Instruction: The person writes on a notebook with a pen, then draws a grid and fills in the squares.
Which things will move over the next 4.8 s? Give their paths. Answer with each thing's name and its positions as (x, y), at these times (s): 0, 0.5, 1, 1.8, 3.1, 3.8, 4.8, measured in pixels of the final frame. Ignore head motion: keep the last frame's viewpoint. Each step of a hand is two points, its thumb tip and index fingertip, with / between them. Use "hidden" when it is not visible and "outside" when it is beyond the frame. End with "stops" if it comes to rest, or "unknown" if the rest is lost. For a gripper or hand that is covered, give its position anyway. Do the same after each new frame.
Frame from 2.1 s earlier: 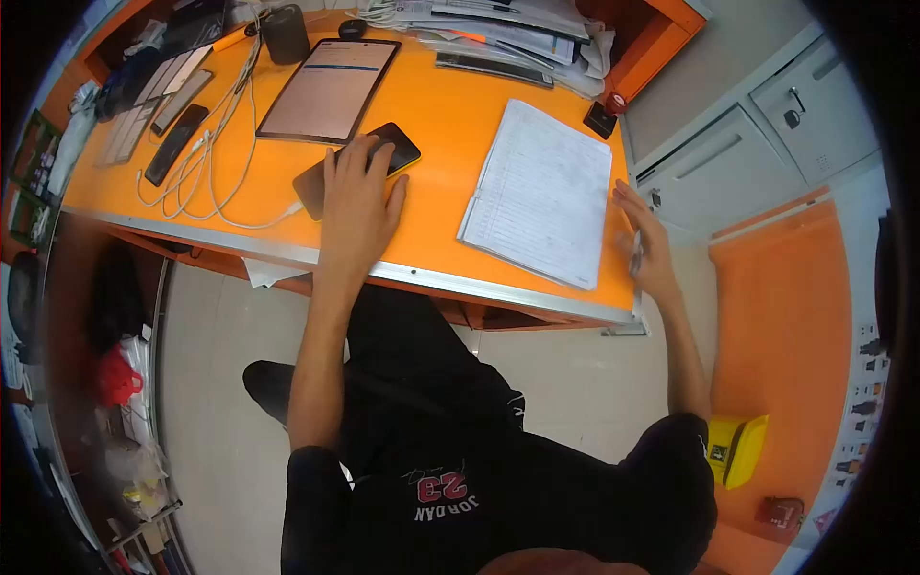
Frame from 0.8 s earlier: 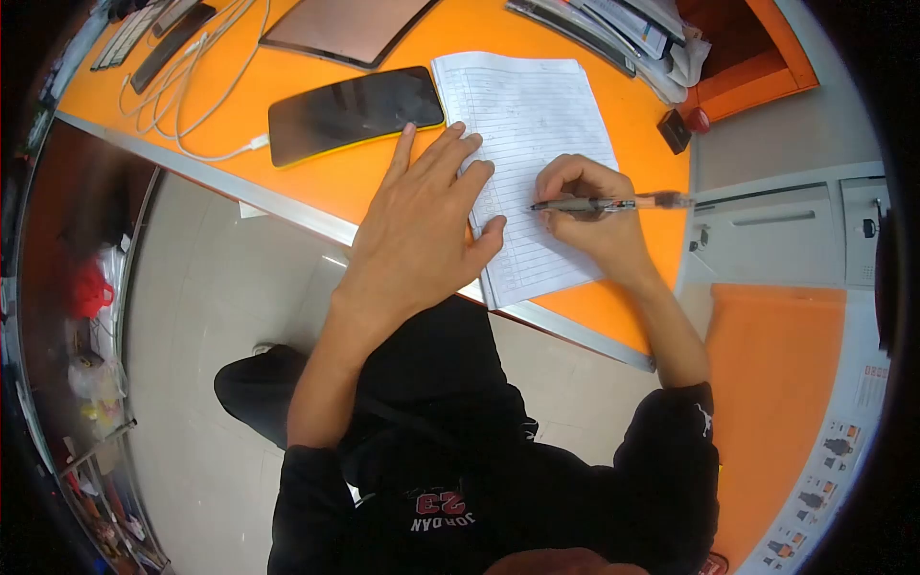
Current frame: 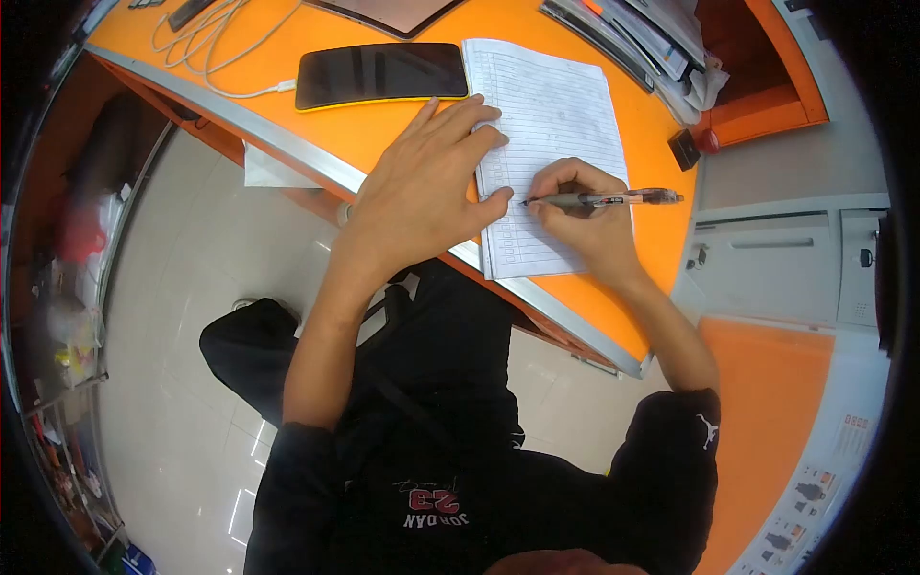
clear pen with grey grip: (604, 198) (600, 197) (614, 196) (612, 210) (627, 209) (604, 213) (608, 210)
right hand: (531, 211)/(534, 199) (529, 205)/(532, 196) (539, 204)/(543, 197) (542, 211)/(548, 202) (556, 206)/(558, 195) (537, 217)/(536, 206) (541, 205)/(546, 198)

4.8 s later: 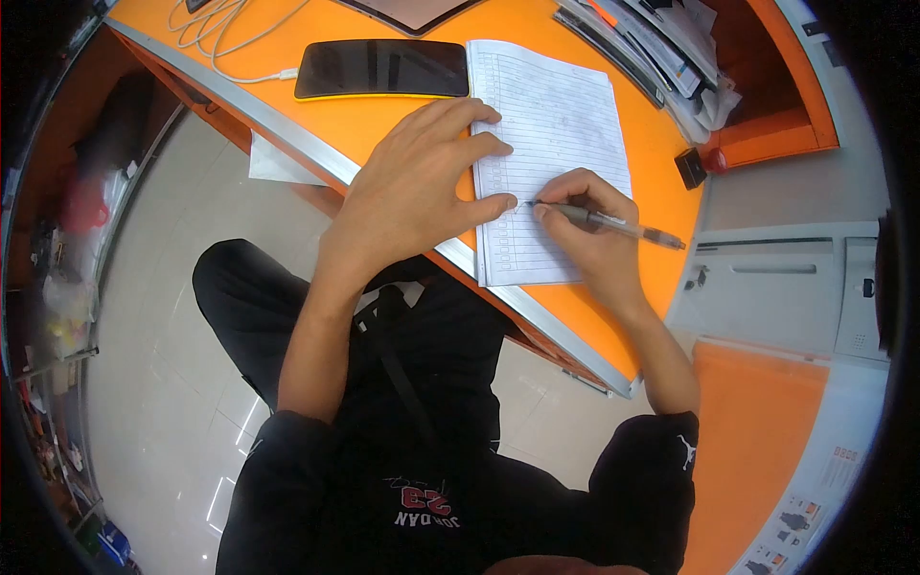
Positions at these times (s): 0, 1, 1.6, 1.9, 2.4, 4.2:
clear pen with grey grip: (607, 221) (605, 239) (642, 232) (650, 242) (672, 252) (639, 237)
left hand: (498, 198)/(493, 153) (495, 214)/(495, 153) (500, 210)/(495, 150) (499, 202)/(499, 152) (540, 237)/(543, 203) (550, 238)/(547, 195)
right hand: (538, 212)/(544, 204) (532, 243)/(536, 236) (576, 209)/(586, 200) (586, 238)/(597, 231) (602, 228)/(617, 221) (579, 227)/(581, 222)

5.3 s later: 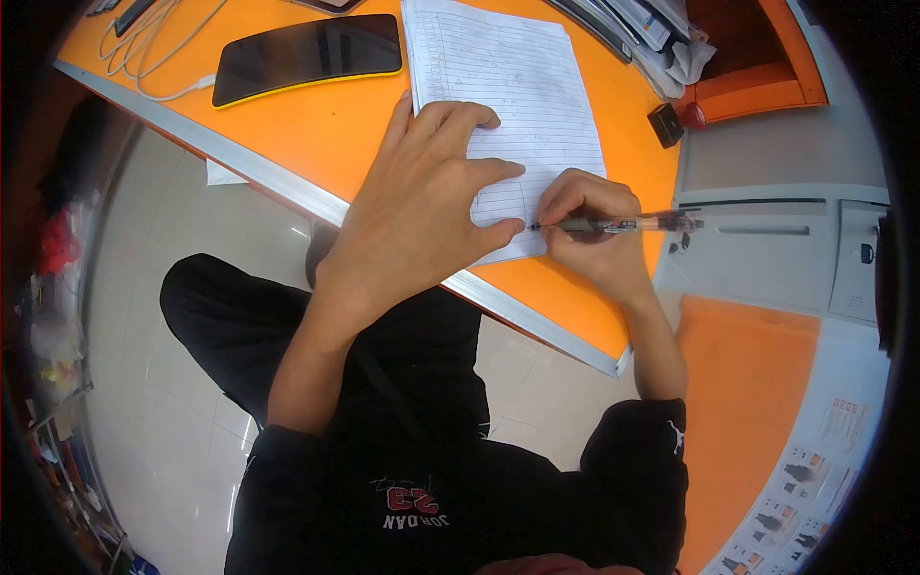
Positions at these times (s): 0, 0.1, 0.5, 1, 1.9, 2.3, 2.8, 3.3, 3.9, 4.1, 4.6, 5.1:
clear pen with grey grip: (618, 224) (619, 225) (620, 224) (642, 219) (619, 187) (614, 190) (640, 183) (642, 196) (645, 203) (648, 207) (621, 220) (633, 214)
right hand: (543, 233)/(551, 227) (542, 236)/(550, 229) (544, 237)/(554, 230) (571, 228)/(586, 221) (550, 192)/(549, 177) (545, 190)/(546, 181) (572, 180)/(578, 179) (578, 201)/(585, 198) (580, 226)/(587, 218) (581, 224)/(590, 215) (554, 238)/(554, 228) (564, 231)/(573, 224)

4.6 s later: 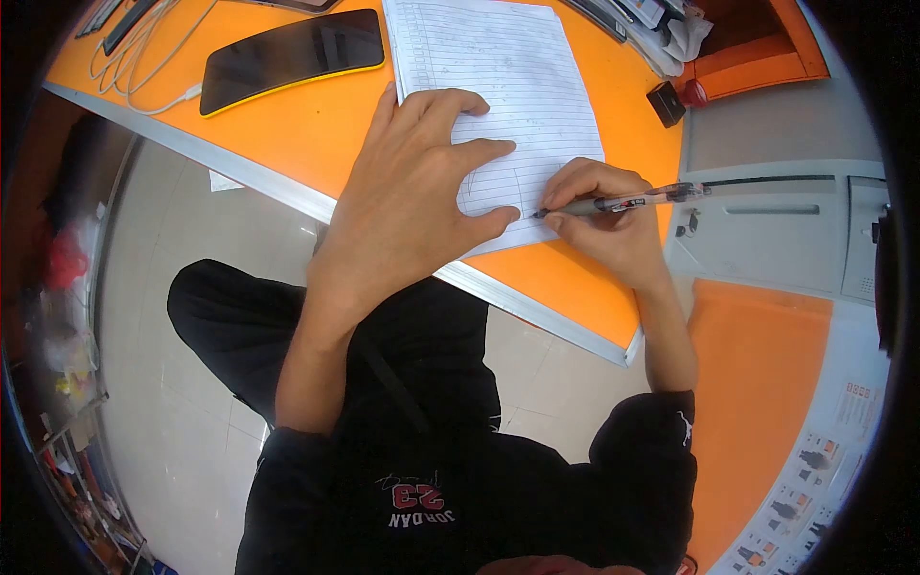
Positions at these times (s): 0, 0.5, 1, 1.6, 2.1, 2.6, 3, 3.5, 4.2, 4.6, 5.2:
clear pen with grey grip: (621, 203) (634, 196) (645, 186) (616, 204) (619, 201) (614, 199) (623, 200) stops
right hand: (552, 224)/(551, 214) (563, 216)/(571, 209) (575, 207)/(586, 199) (556, 209)/(560, 195) (554, 208)/(555, 197) (544, 207)/(547, 198) (550, 205)/(558, 198) (553, 203)/(562, 195) (551, 201)/(557, 196) (553, 201)/(561, 197) (557, 216)/(564, 209)

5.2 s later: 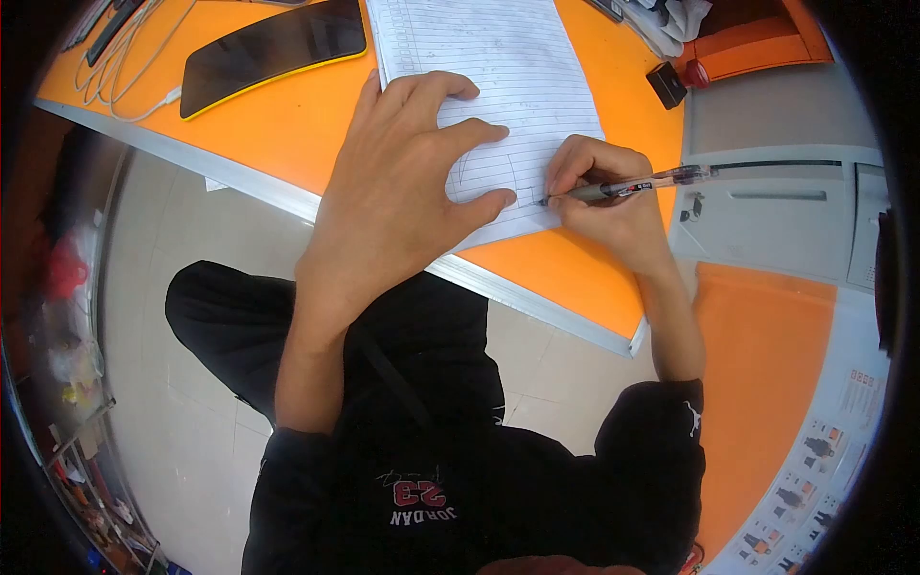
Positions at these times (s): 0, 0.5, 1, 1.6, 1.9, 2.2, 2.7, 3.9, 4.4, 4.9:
clear pen with grey grip: (625, 187) (632, 165) (627, 179) (630, 179) (633, 178) (635, 177) (637, 177) (635, 178) (648, 174) (625, 162)
left hand: (488, 189)/(490, 137) (488, 188)/(497, 145) (489, 191)/(504, 178) (489, 191)/(507, 179) (487, 190)/(504, 178) (487, 190)/(504, 178) (487, 194)/(504, 179) (487, 192)/(503, 178) (484, 192)/(499, 169) (484, 192)/(492, 166)
right hand: (555, 205)/(562, 197) (561, 191)/(563, 181) (554, 193)/(554, 181) (556, 191)/(559, 184) (560, 188)/(566, 184) (561, 189)/(568, 181) (564, 194)/(570, 187) (563, 186)/(570, 180) (572, 184)/(585, 180) (549, 188)/(552, 178)

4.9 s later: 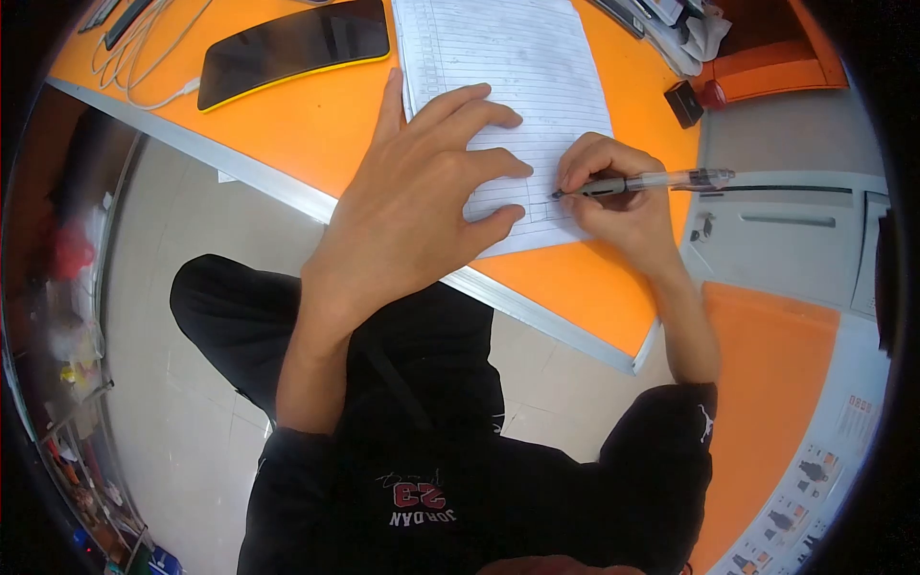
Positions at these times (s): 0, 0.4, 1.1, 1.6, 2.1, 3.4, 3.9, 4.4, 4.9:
clear pen with grey grip: (641, 183) (639, 188) (637, 182) (629, 184) (638, 179) (658, 174) (648, 171) (658, 170) (656, 167)
right hand: (565, 204)/(569, 194) (562, 212)/(566, 205) (559, 194)/(558, 187) (552, 192)/(551, 184) (557, 192)/(558, 184) (580, 192)/(584, 183) (575, 191)/(576, 180) (579, 187)/(591, 179) (580, 187)/(591, 179)

